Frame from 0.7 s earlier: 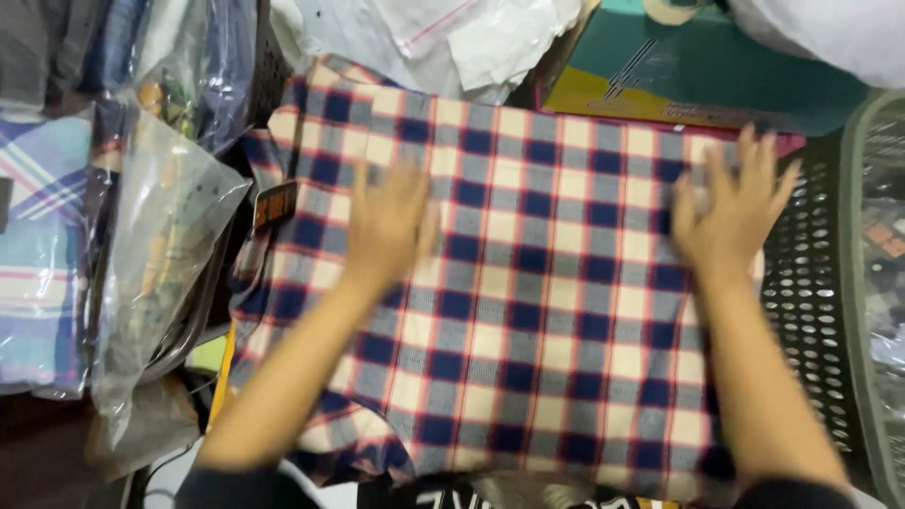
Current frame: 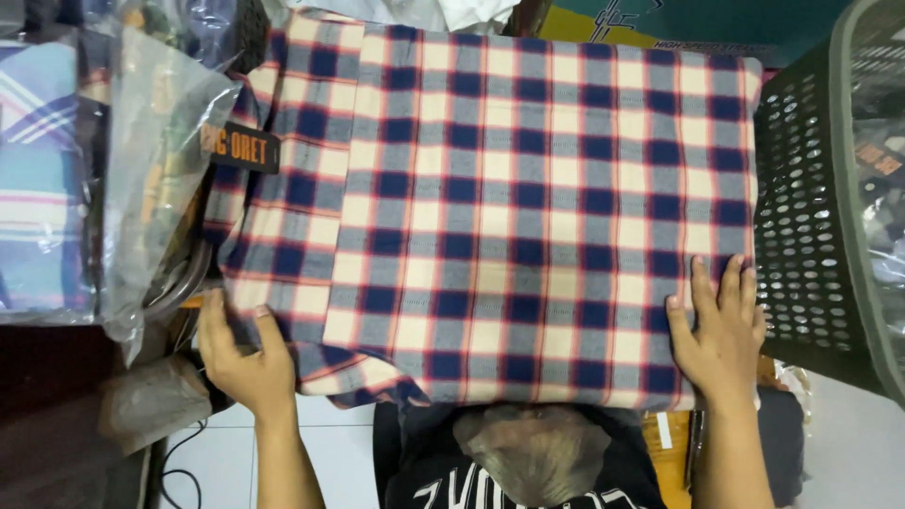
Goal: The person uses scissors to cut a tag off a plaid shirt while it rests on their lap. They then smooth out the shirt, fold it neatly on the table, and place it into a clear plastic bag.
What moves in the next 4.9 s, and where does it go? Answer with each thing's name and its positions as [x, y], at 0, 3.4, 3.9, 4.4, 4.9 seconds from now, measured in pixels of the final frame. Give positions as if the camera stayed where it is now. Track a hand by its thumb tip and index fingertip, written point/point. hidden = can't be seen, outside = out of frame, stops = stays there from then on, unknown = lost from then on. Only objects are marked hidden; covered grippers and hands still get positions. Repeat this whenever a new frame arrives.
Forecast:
left hand: [254, 312]/[207, 294] [231, 265]/[216, 287] [294, 367]/[302, 373] [242, 374]/[248, 372] [228, 361]/[226, 368]

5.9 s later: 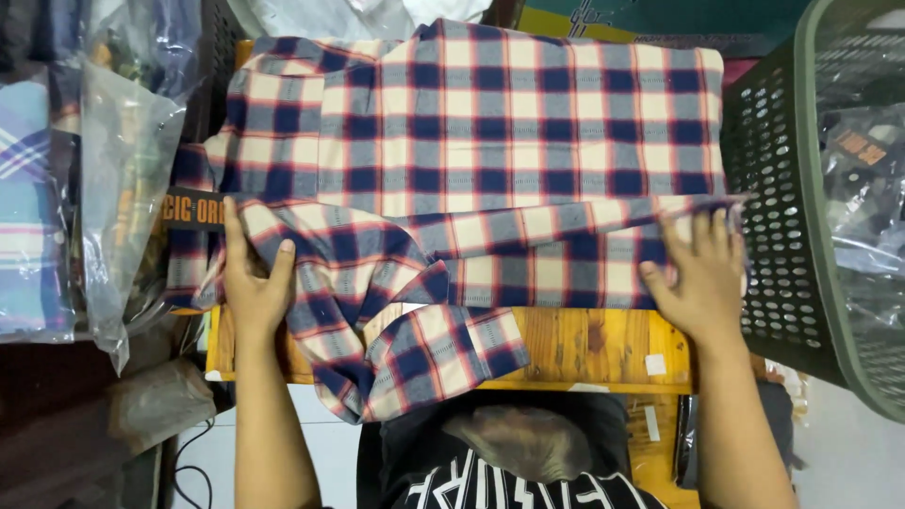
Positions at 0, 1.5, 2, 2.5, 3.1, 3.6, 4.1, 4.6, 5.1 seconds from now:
navy, cream and red plaid shirt: [460, 195] [447, 244] [443, 226] [454, 226] [460, 214] [469, 223] [482, 212] [445, 231] [427, 225]
left hand: [286, 242]/[227, 200] [231, 361]/[184, 361] [221, 361]/[199, 354] [189, 362]/[195, 364] [286, 338]/[285, 336] [434, 304]/[436, 248] [436, 305]/[423, 246] [291, 355]/[255, 325] [207, 355]/[210, 352]
right hand: [655, 259]/[680, 207] [526, 297]/[516, 288] [487, 153]/[476, 99] [663, 255]/[654, 237] [760, 211]/[764, 224] [627, 319]/[653, 265] [608, 313]/[652, 256] [620, 316]/[641, 258] [598, 222]/[585, 184]

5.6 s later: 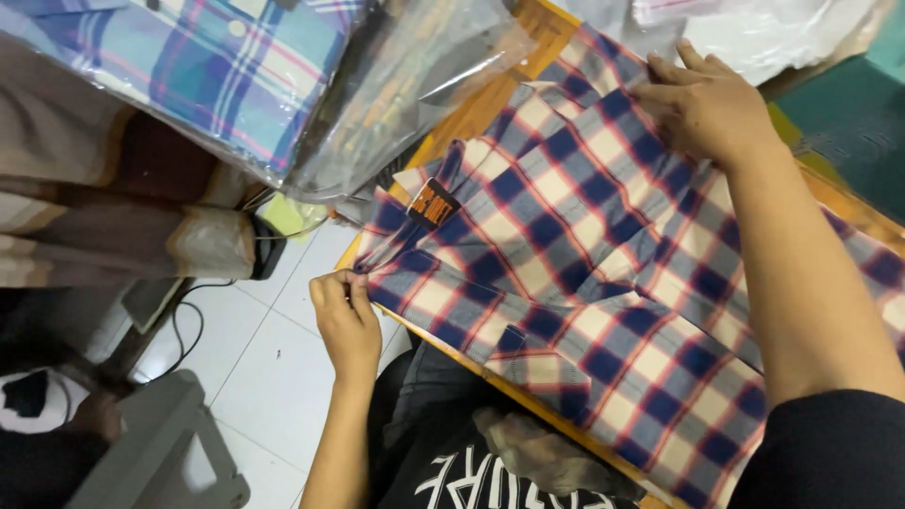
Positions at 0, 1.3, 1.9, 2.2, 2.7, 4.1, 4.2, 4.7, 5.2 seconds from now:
navy, cream and red plaid shirt: [622, 276] [612, 290] [624, 299] [618, 287] [628, 284] [642, 301] [653, 306] [635, 301] [669, 307]
left hand: [356, 281]/[357, 281] [355, 274]/[344, 282] [351, 268]/[338, 279] [352, 271]/[339, 279] [600, 359]/[619, 312] [605, 283]/[594, 228] [599, 208]/[585, 168] [596, 63]/[564, 25] [569, 39]/[570, 28]
right hand: [668, 115]/[640, 87] [858, 435]/[847, 433] outside outside/[840, 506] [808, 476]/[858, 451] [859, 501]/outside [881, 496]/outside [875, 279]/outside outside

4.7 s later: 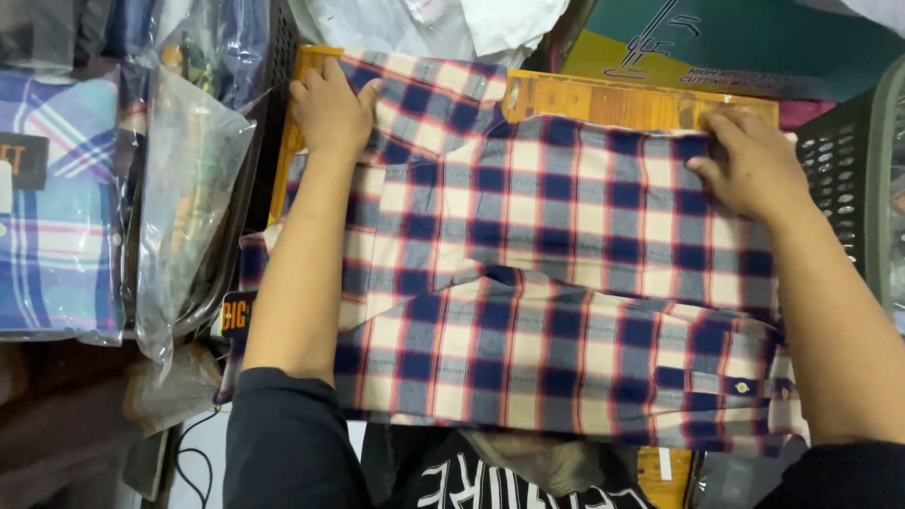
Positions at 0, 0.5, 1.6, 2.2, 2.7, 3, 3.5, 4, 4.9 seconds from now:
navy, cream and red plaid shirt: [516, 276] [531, 275] [490, 341] [504, 336] [515, 338] [511, 345] [506, 322] [527, 306] [531, 301]
left hand: [373, 85]/[327, 66] [303, 92]/[295, 84] [318, 352]/[275, 353] [547, 349]/[544, 289] [563, 351]/[571, 289] [575, 277]/[552, 265] [568, 252]/[523, 229] [596, 360]/[626, 293] [619, 361]/[626, 338]
right hand: [697, 161]/[709, 116] [785, 181]/[766, 166] [738, 438]/[734, 388] [836, 285]/[827, 302] [882, 292]/[851, 285] [786, 290]/[788, 307] [762, 247]/[784, 253] [706, 386]/[723, 324] [683, 337]/[691, 287]

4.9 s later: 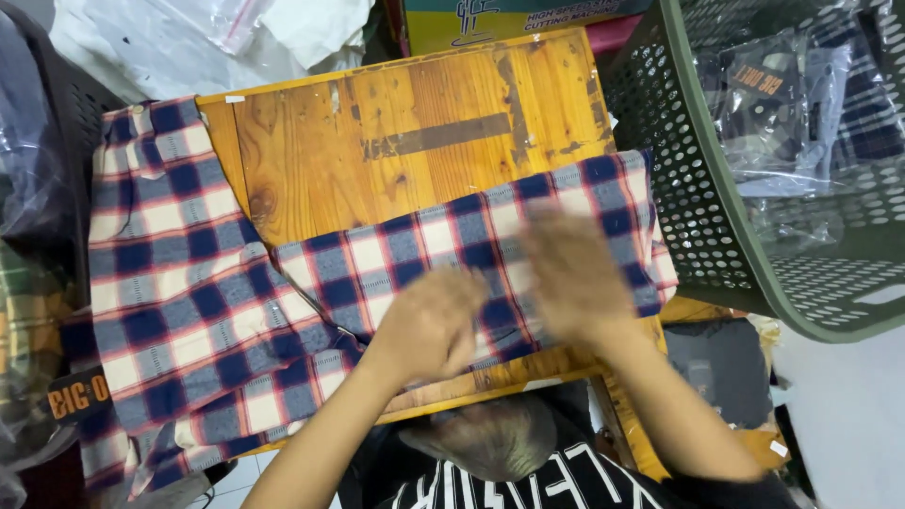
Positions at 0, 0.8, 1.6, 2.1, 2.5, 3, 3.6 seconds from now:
navy, cream and red plaid shirt: [368, 297] [363, 293] [369, 305] [355, 305] [387, 306] [407, 336] [347, 328]
left hand: [471, 325]/[480, 299] [465, 278]/[430, 219] [461, 282]/[427, 226] [485, 313]/[467, 241] [452, 351]/[433, 286] [226, 424]/[189, 412] [147, 291]/[148, 292]
right hand: [519, 281]/[513, 232] [539, 231]/[542, 195] [645, 134]/[657, 146] [553, 267]/[557, 233] [631, 242]/[676, 256] [587, 263]/[611, 240] [207, 187]/[138, 191]

